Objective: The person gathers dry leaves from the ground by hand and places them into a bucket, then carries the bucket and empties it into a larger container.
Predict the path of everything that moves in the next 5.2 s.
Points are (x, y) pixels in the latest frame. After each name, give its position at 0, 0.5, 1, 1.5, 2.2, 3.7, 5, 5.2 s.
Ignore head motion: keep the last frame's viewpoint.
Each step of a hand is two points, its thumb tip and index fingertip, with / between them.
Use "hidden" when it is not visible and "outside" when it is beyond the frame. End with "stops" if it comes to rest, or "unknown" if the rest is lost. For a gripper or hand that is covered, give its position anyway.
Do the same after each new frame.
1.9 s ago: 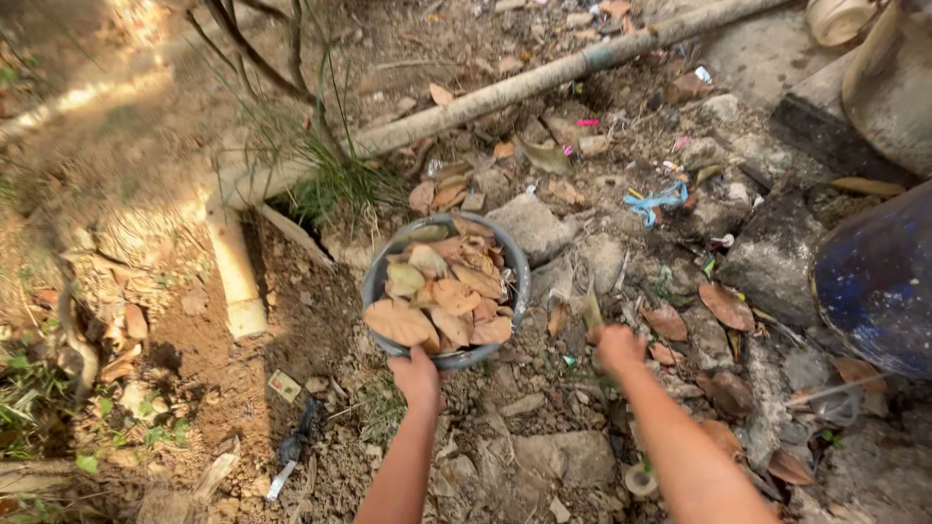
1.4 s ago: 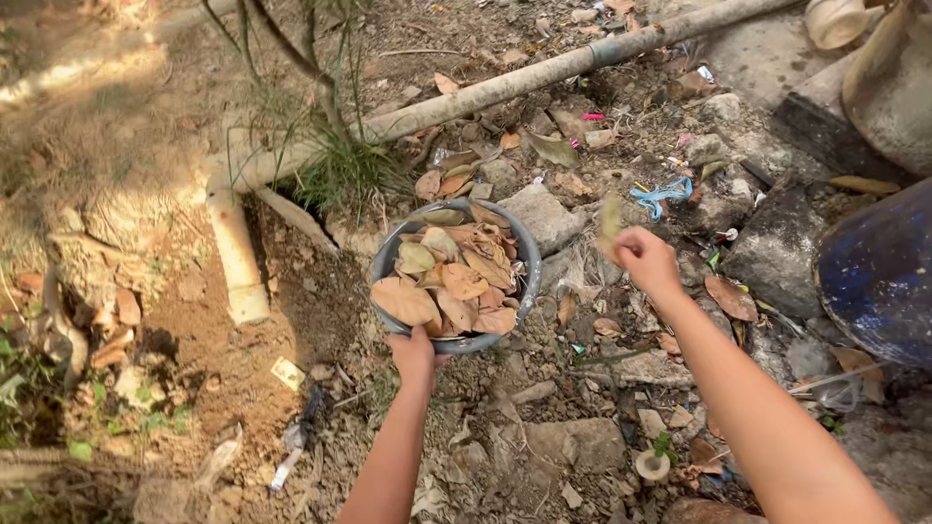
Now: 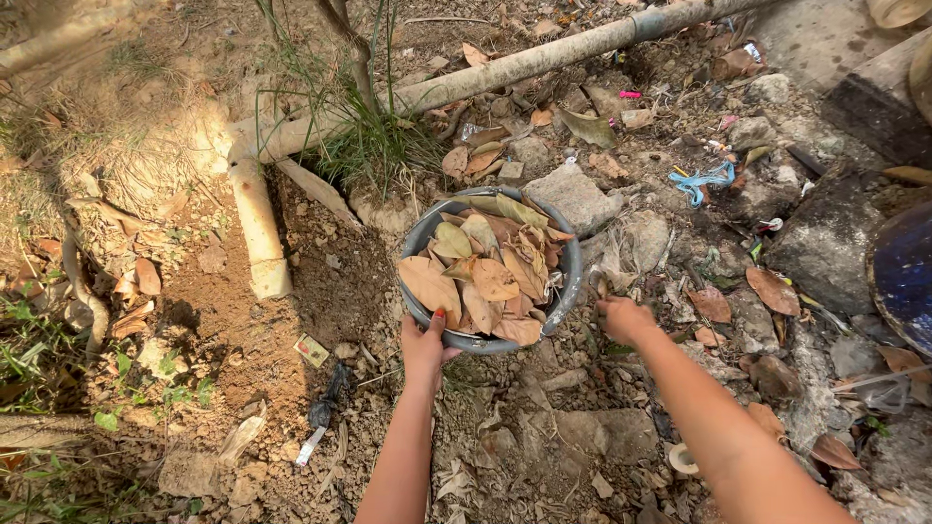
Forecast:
gray plastic bucket: (489, 271) (488, 259) (493, 252) (492, 249) (497, 251) (478, 274) (496, 269) (497, 271)
pile of dry leaves: (482, 271) (482, 257) (489, 251) (488, 247) (493, 248) (473, 272) (491, 268) (491, 269)
narrow brown leaf: (603, 291) (595, 235) hidden hidden hidden hidden hidden hidden
left hand: (439, 311)/(434, 315) (446, 305)/(439, 307) (462, 302)/(452, 307) (462, 298)/(452, 302) (465, 299)/(457, 305) (433, 323)/(424, 327) (451, 320)/(445, 324) (454, 322)/(446, 325)
right hand: (618, 319)/(595, 300) (601, 230)/(591, 222) (665, 239)/(653, 232) (661, 333)/(657, 330) (659, 315)/(658, 319) (638, 265)/(634, 257) (698, 328)/(696, 315) (698, 326)/(695, 317)

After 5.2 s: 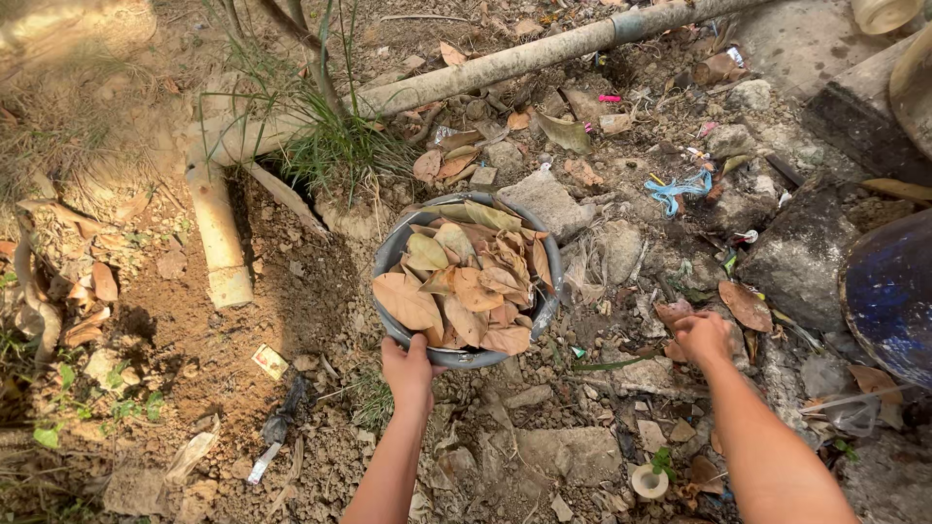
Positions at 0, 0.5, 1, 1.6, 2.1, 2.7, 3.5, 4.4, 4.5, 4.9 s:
gray plastic bucket: (466, 279) (470, 273) (519, 248) (647, 220) (866, 241) outside outside outside outside outside
pile of dry leaves: (460, 278) (465, 270) (513, 245) (652, 213) (905, 220) outside outside hidden hidden hidden
reddish-brown oval leaf: (673, 311) (674, 262) (560, 216) (753, 194) hidden hidden hidden hidden hidden hidden
left hand: (419, 334)/(412, 337) (427, 325)/(417, 330) (473, 294)/(464, 298) (566, 257)/(551, 260) (764, 231)/(737, 218) outside outside outside outside outside
right hand: (678, 335)/(675, 325) (678, 271)/(673, 266) (580, 237)/(571, 229) (780, 231)/(804, 200) outside outside outside outside outside outside

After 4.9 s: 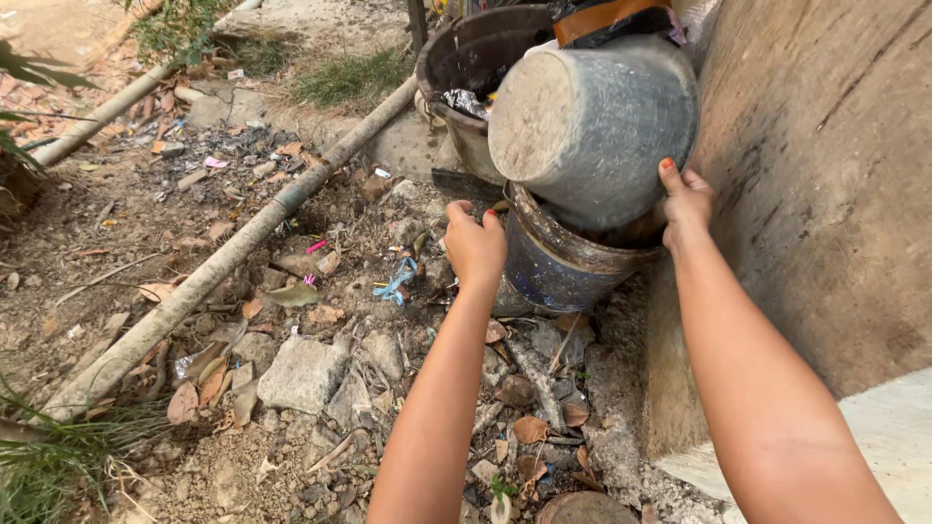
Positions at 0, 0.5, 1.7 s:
gray plastic bucket: (594, 131) (619, 120) (343, 263)
left hand: (489, 213)/(466, 208) (468, 227)/(447, 221) (261, 385)/(254, 384)
right hand: (665, 159)/(663, 159) (692, 155)/(681, 162) (414, 260)/(410, 250)

